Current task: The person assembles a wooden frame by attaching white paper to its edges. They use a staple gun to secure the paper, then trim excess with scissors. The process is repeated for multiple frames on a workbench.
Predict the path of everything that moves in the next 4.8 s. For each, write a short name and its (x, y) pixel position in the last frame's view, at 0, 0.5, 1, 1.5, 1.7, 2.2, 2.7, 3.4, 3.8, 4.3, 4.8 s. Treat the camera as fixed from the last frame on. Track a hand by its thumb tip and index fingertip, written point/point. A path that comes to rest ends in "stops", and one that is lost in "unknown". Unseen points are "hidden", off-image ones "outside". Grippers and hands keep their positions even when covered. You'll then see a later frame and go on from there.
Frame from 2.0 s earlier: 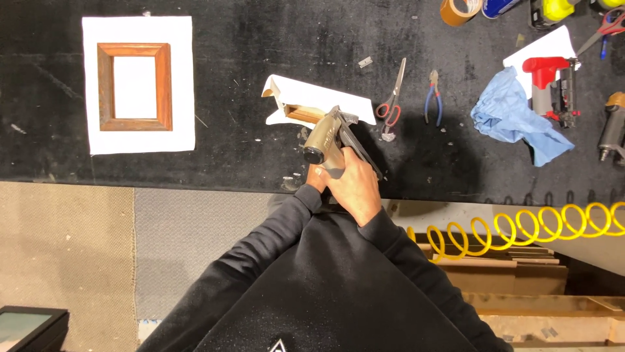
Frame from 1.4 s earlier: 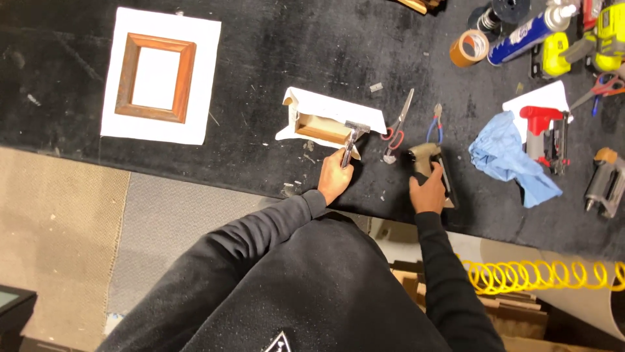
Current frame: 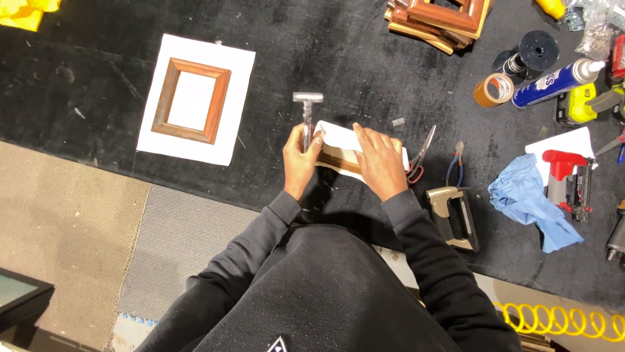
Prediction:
metal canvas stretching pliers: (308, 117) (317, 107) (316, 96) (288, 104) (275, 87) (337, 94) (328, 95) (313, 166) (334, 146) (334, 136) (332, 133)
wooden frame wrapped in white canvas: (345, 151) (347, 149) (345, 146) (343, 145) (346, 145) (347, 146) (348, 149) (354, 138) stops
left hand: (321, 140)/(315, 128) (323, 132)/(318, 116) (318, 124)/(313, 106) (305, 130)/(305, 119) (296, 109)/(292, 106) (318, 120)/(324, 110) (317, 131)/(320, 115) (319, 189)/(323, 173) (333, 175)/(335, 153) (333, 163)/(329, 154) (328, 161)/(328, 155)
right hand: (357, 153)/(355, 126) (357, 150)/(356, 125) (357, 146)/(357, 123) (356, 146)/(357, 123) (357, 144)/(357, 123) (356, 146)/(359, 126) (358, 149)/(360, 127) (363, 137)/(369, 107) (363, 137)/(367, 105) (360, 132)/(366, 105) (358, 133)/(366, 108)

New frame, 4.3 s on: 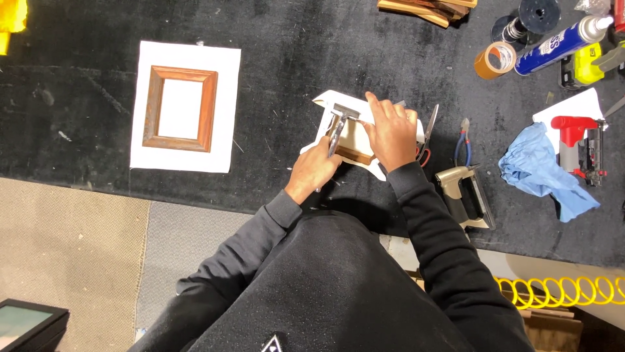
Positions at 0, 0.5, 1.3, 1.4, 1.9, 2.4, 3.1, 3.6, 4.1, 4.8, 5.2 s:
gold pneumatic staple gun: (465, 195) (465, 195) (465, 195) (465, 195) (465, 195) (465, 195) (438, 192) (354, 173) (326, 157) (333, 162) (338, 165)
metal canvas stretching pliers: (338, 131) (335, 129) (334, 128) (333, 129) (332, 138) (335, 142) (335, 139) (329, 142) stops
left hand: (341, 160)/(334, 151) (334, 159)/(333, 152) (329, 154)/(328, 154) (328, 154)/(329, 154) (329, 153)/(333, 153) (331, 158)/(334, 154) (330, 163)/(332, 161) (333, 166)/(338, 163) (339, 161)/(335, 143) (340, 168)/(339, 157) (336, 165)/(338, 160)
right hand: (363, 123)/(368, 94) (361, 124)/(367, 97) (363, 119)/(368, 95) (364, 121)/(368, 96) (364, 127)/(367, 100) (422, 130)/(436, 118) (428, 206)/(438, 200) (342, 203)/(358, 176) (313, 185)/(336, 173) (322, 187)/(345, 173) (328, 190)/(347, 169)

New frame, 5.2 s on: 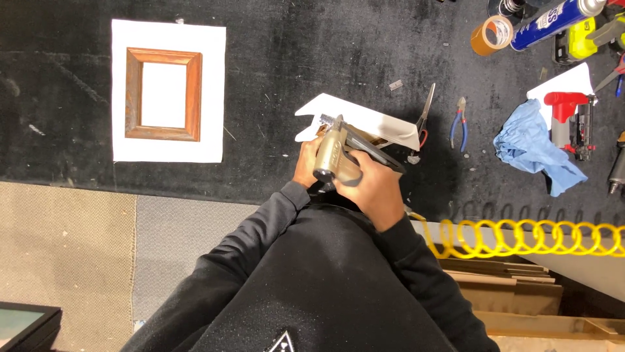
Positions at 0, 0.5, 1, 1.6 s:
gold pneumatic staple gun: (344, 154) (438, 196) (462, 174) (466, 182)
metal canvas stretching pliers: (323, 125) (308, 169) (280, 193) (279, 214)
wooden frame wrapped in white canvas: (359, 123) (340, 157) (326, 160) (336, 160)
left hand: (334, 152)/(337, 147) (305, 183)/(307, 180) (275, 213)/(279, 205) (277, 239)/(279, 233)
right hand: (330, 179)/(349, 157) (420, 216)/(440, 195) (440, 179)/(465, 167) (363, 180)/(350, 180)

